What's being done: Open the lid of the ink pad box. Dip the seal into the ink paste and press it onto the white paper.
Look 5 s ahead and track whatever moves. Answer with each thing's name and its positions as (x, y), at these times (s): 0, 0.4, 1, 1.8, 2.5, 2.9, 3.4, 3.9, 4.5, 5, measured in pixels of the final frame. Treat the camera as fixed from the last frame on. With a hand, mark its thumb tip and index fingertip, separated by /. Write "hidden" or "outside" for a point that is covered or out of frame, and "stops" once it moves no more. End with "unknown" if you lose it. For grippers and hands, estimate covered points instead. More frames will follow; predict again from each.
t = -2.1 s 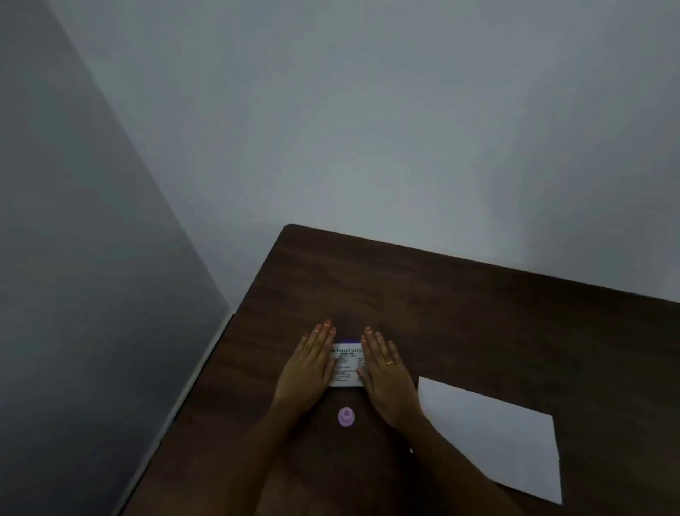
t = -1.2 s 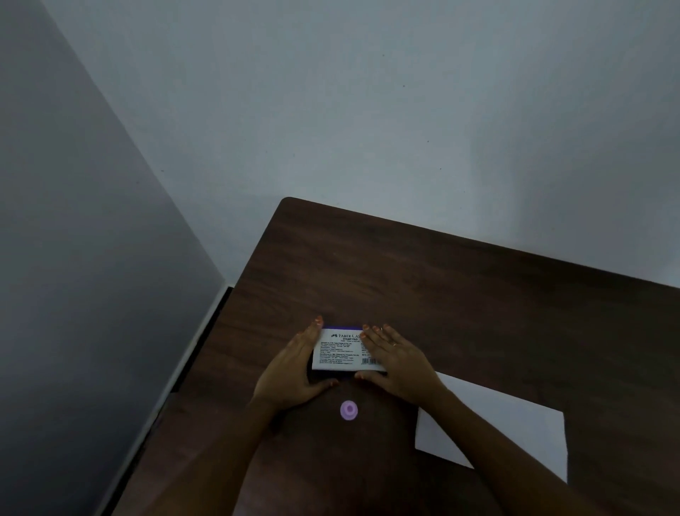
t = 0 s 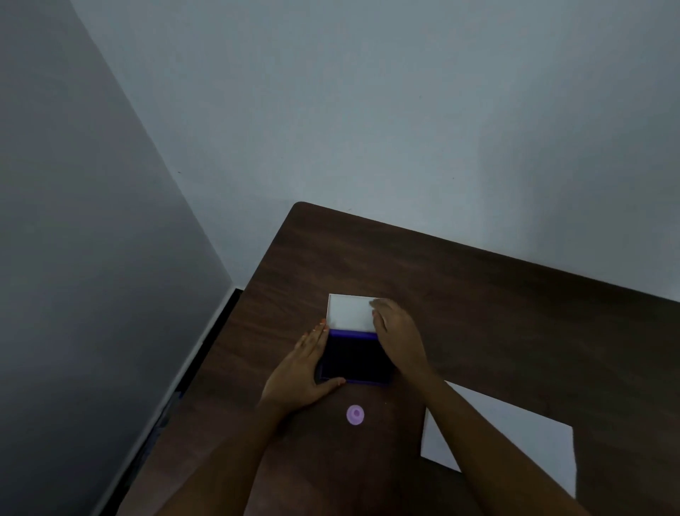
small pink seal stamp: (355, 414) (357, 411) (372, 409) (405, 404) (407, 386) (371, 354) (373, 351) (373, 351) (408, 356) (542, 394)
left hand: (344, 377)/(326, 321) (324, 362)/(319, 333) (361, 434)/(357, 411) (355, 433)/(353, 419) (334, 388)/(316, 356) (345, 384)/(322, 340) (340, 380)/(321, 341) (340, 380)/(321, 341) (334, 364)/(309, 332) (505, 426)/(507, 390)
right hand: (378, 311)/(373, 298) (338, 417)/(340, 389) (357, 419)/(364, 408) (408, 428)/(401, 405) (405, 393)/(406, 377) (371, 354)/(367, 350) (371, 352)/(368, 346) (368, 357)/(367, 348) (412, 360)/(408, 349) (559, 405)/(548, 391)

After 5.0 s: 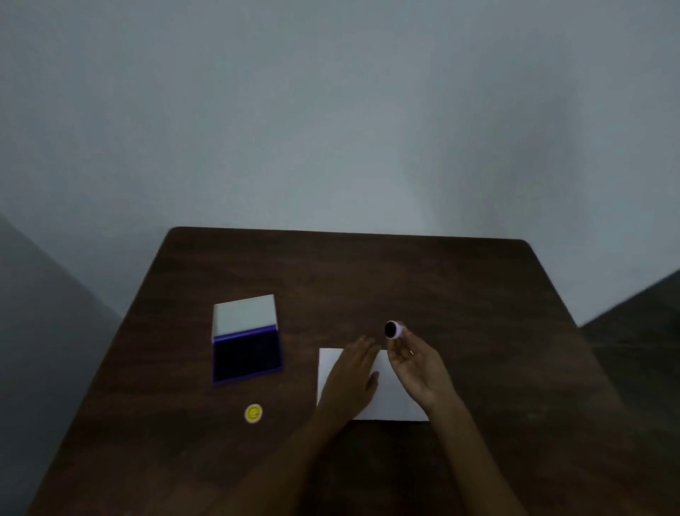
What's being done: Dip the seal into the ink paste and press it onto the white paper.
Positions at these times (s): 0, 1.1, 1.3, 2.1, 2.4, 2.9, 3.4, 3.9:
small pink seal stamp: (395, 330) (433, 356) (431, 356) (430, 356) (430, 357) (472, 349) (479, 359) (468, 346)
left hand: (379, 367)/(377, 338) (433, 395)/(417, 351) (432, 396)/(416, 351) (432, 395)/(417, 351) (431, 397)/(416, 352) (431, 394)/(416, 348) (429, 395)/(414, 348) (424, 376)/(404, 331)
right hand: (399, 331)/(393, 325) (426, 358)/(433, 351) (426, 361)/(431, 351) (425, 361)/(430, 352) (425, 362)/(428, 352) (474, 355)/(473, 349) (481, 364)/(479, 358) (471, 349)/(469, 346)

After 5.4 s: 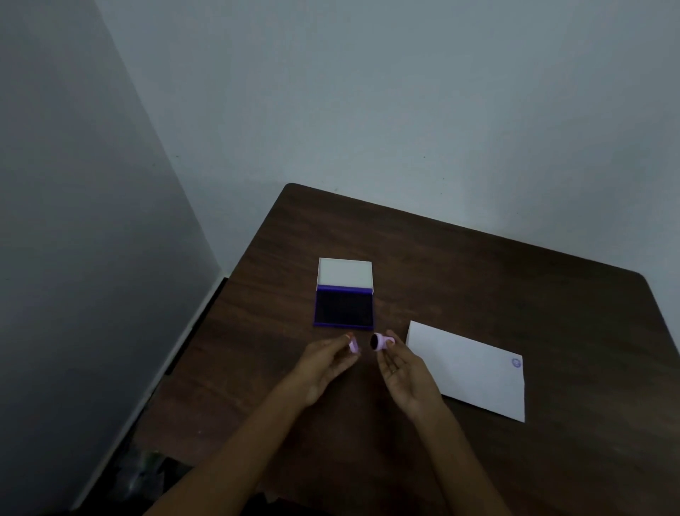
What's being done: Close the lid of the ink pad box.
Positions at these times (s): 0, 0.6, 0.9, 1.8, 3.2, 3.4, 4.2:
small pink seal stamp: (381, 342) (372, 336) (370, 329) (345, 347) stops
left hand: (351, 339)/(357, 338) (358, 335)/(366, 333) (365, 331)/(369, 328) (302, 322)/(312, 320) (325, 250)/(317, 242) (320, 267)/(318, 254) (314, 333)/(320, 314)
right hand: (384, 346)/(379, 334) (360, 336)/(365, 330) (357, 334)/(364, 325) (339, 348)/(343, 336) (375, 259)/(381, 248) (376, 274)/(375, 260) (364, 337)/(365, 309)

